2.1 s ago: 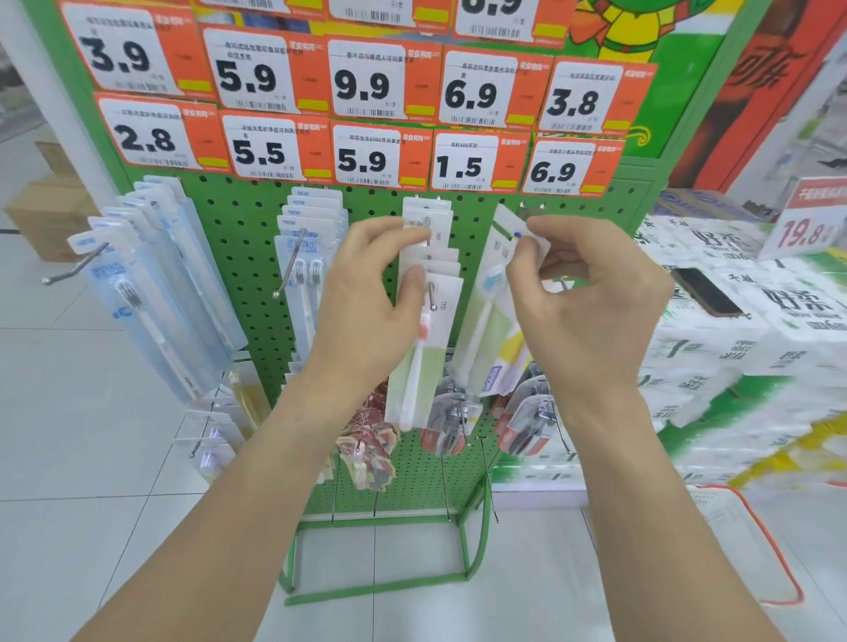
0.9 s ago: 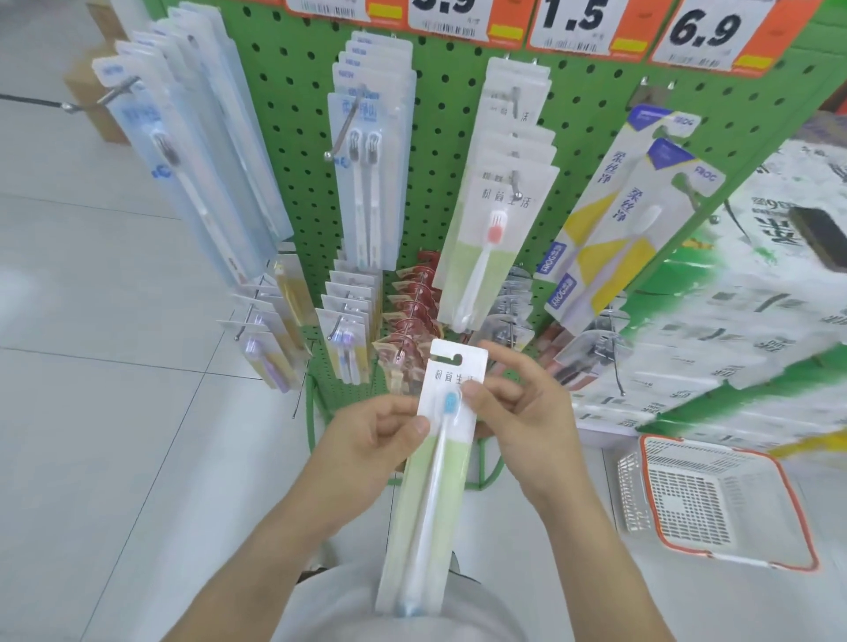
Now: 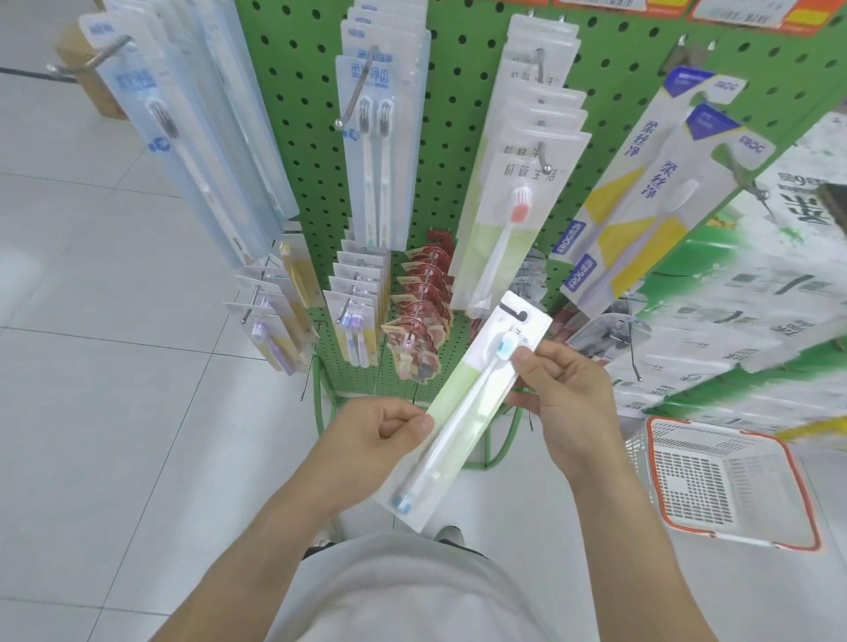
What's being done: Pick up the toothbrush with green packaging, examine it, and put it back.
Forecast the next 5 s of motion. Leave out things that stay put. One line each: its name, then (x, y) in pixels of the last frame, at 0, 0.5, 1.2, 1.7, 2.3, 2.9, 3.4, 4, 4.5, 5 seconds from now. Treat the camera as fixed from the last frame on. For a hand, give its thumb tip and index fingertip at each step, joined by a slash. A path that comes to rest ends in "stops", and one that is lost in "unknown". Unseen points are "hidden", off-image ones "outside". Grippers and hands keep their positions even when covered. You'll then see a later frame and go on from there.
blue-bristle toothbrush in green and white pack: (462, 413) (475, 396) (480, 387) (476, 423) (434, 450) (419, 420) (435, 413) (434, 402) (440, 402) (455, 402)
left hand: (426, 421)/(436, 425) (413, 417)/(415, 415) (407, 417)/(428, 405) (430, 435)/(441, 409) (430, 405)/(411, 372) (378, 385)/(361, 375) (375, 389)/(337, 375) (384, 386)/(335, 366) (389, 387)/(356, 336) (429, 390)/(428, 393)
right hand: (519, 353)/(515, 351) (538, 356)/(534, 351) (537, 375)/(563, 323) (519, 391)/(528, 384) (446, 429)/(435, 401) (464, 455)/(465, 415) (501, 416)/(517, 386) (501, 403)/(507, 381) (531, 390)/(524, 387) (528, 406)/(511, 412)

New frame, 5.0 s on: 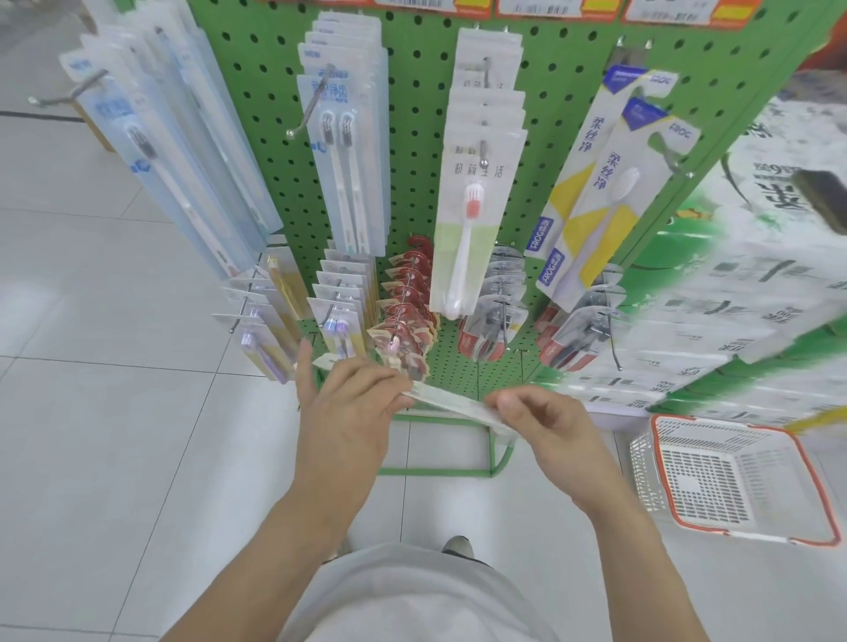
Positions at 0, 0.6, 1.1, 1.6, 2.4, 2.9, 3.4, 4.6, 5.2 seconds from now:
blue-bristle toothbrush in green and white pack: (430, 396) (452, 334) (471, 285) (461, 262) (477, 250) (469, 241) (470, 242) (463, 232) (463, 232)
blue-bristle toothbrush in green and white pack: hidden hidden hidden hidden hidden (485, 83) (489, 81) (578, 151) (469, 359)
left hand: (403, 384)/(405, 389) (476, 308)/(430, 238) (511, 255)/(442, 133) (485, 245)/(441, 129) (484, 167)/(489, 112) (486, 159)/(496, 110) (485, 163)/(493, 113) (516, 177)/(491, 70) (493, 351)/(466, 289)
right hand: (502, 395)/(486, 403) (469, 391)/(461, 370) (458, 360)/(457, 356) (487, 288)/(476, 279) (567, 95)/(548, 86) (529, 45)/(495, 29) (527, 61)/(500, 55) (690, 14)/outside (517, 292)/(520, 273)

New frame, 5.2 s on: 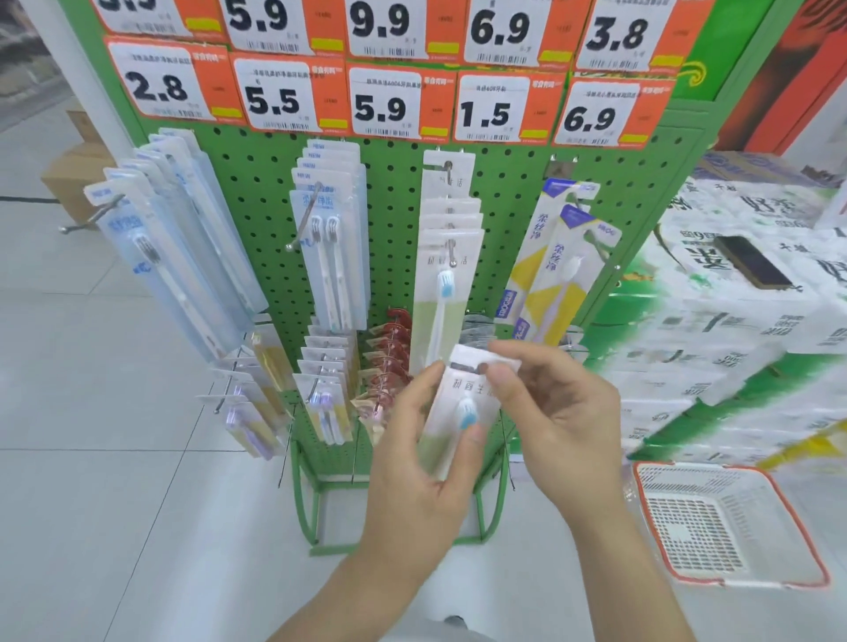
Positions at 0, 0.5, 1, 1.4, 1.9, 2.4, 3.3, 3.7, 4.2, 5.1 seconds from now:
blue-bristle toothbrush in green and white pack: (453, 430) (425, 495) (416, 520) (396, 500) (379, 490) (391, 481) (401, 485) (407, 459) (416, 468) (418, 472)
left hand: (474, 420)/(446, 365) (422, 427)/(392, 395) (415, 451)/(395, 420) (386, 440)/(365, 413) (363, 438)/(342, 412) (347, 438)/(337, 427) (358, 433)/(351, 432) (352, 444)/(314, 437) (363, 456)/(330, 422) (376, 453)/(338, 411)
right hand: (491, 366)/(491, 351) (437, 465)/(442, 441) (429, 477)/(424, 459) (411, 522)/(410, 523) (420, 576)/(406, 525) (420, 565)/(424, 528) (438, 514)/(437, 498) (481, 466)/(486, 441) (488, 456)/(489, 436) (500, 450)/(490, 438)

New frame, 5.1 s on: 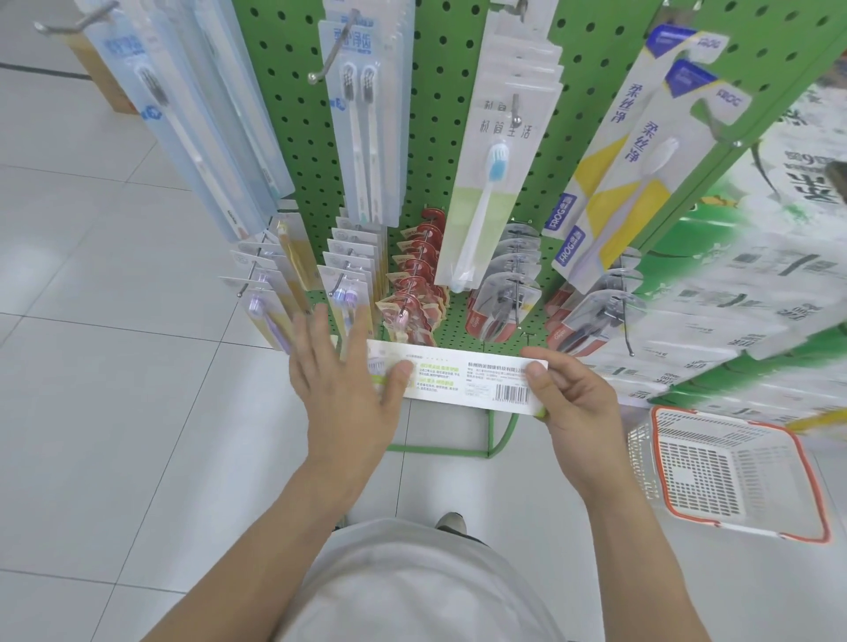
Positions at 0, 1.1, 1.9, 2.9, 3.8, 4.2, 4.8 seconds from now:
blue-bristle toothbrush in green and white pack: (439, 377) (421, 311) (484, 268) (500, 201) (491, 210) (498, 209) (487, 201)
yellow-bristle toothbrush in green and white pack: (520, 19) (520, 19) (520, 19) (520, 19) (523, 24) (564, 114) outside
left hand: (398, 353)/(362, 308) (468, 329)/(408, 262) (527, 212)/(504, 175) (522, 126)/(505, 25) (520, 109)/(520, 30) (518, 106)/(516, 27) (530, 117)/(505, 10)
right hand: (530, 367)/(521, 353) (485, 387)/(469, 362) (492, 352)/(488, 332) outside (558, 3)/(545, 3) outside outside

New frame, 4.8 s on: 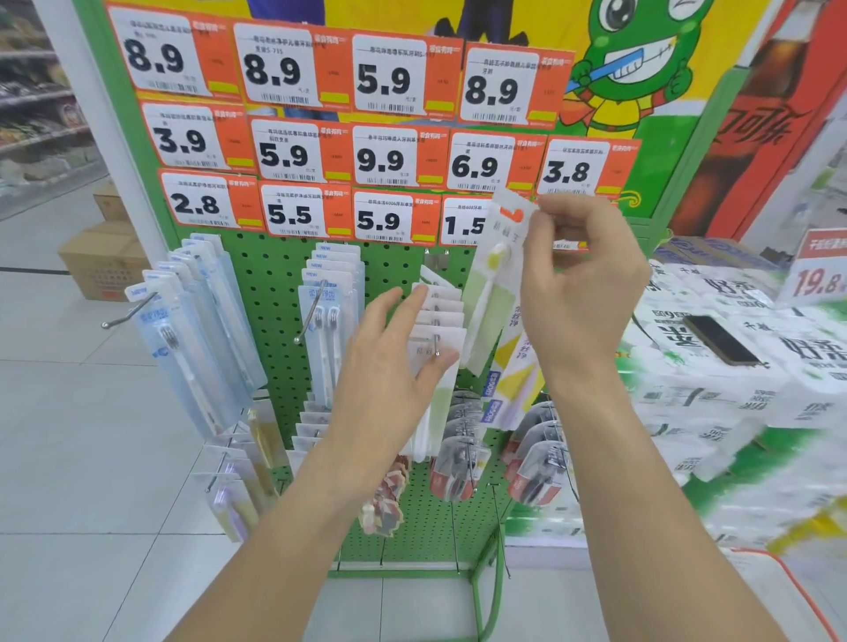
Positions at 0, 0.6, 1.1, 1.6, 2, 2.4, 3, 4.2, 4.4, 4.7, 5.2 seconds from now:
yellow-bristle toothbrush in green and white pack: (491, 289) (497, 483) (426, 586) (385, 591) (371, 576) (377, 564) (398, 553) (398, 545) (408, 552) (418, 539) (410, 540)
left hand: (448, 344)/(422, 284) (499, 437)/(473, 385) (419, 509)/(405, 486) (356, 516)/(342, 504) (334, 513)/(314, 495) (350, 506)/(334, 501) (358, 515)/(362, 499) (342, 527)/(326, 522) (356, 526)/(327, 520) (353, 524)/(343, 509) (376, 532)/(333, 500)
right hand: (553, 215)/(543, 206) (552, 378)/(555, 368) (436, 538)/(451, 471) (385, 613)/(393, 543) (387, 626)/(389, 584) (396, 625)/(397, 591) (400, 591)/(403, 540) (455, 566)/(463, 548) (473, 565)/(474, 547) (488, 541)/(493, 517) (486, 541)/(481, 526)

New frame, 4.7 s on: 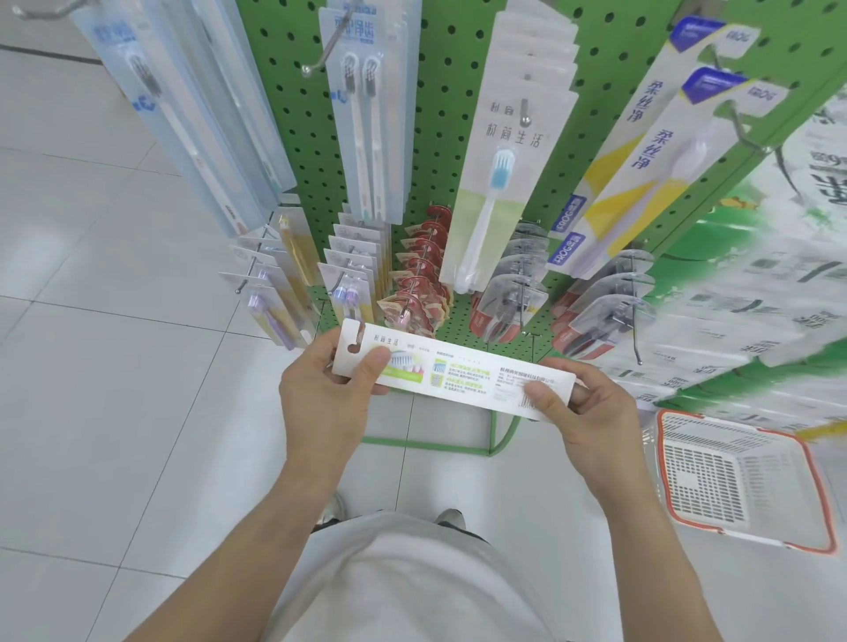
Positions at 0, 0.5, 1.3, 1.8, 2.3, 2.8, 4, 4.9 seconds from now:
yellow-bristle toothbrush in green and white pack: (453, 372) (443, 372) (427, 381) (405, 374) (406, 402) (420, 386) (487, 318) (489, 235)
left hand: (383, 346)/(373, 330) (408, 358)/(363, 320) (377, 362)/(327, 305) (392, 365)/(327, 304) (401, 365)/(334, 318) (407, 370)/(383, 346) (516, 291)/(500, 239) (521, 208)/(480, 95)
right hand: (529, 387)/(539, 365) (527, 386)/(523, 371) (517, 401)/(509, 380) (491, 428)/(490, 418) (412, 476)/(437, 459) (473, 427)/(453, 418) (491, 379)/(482, 358) (493, 279)/(494, 308)

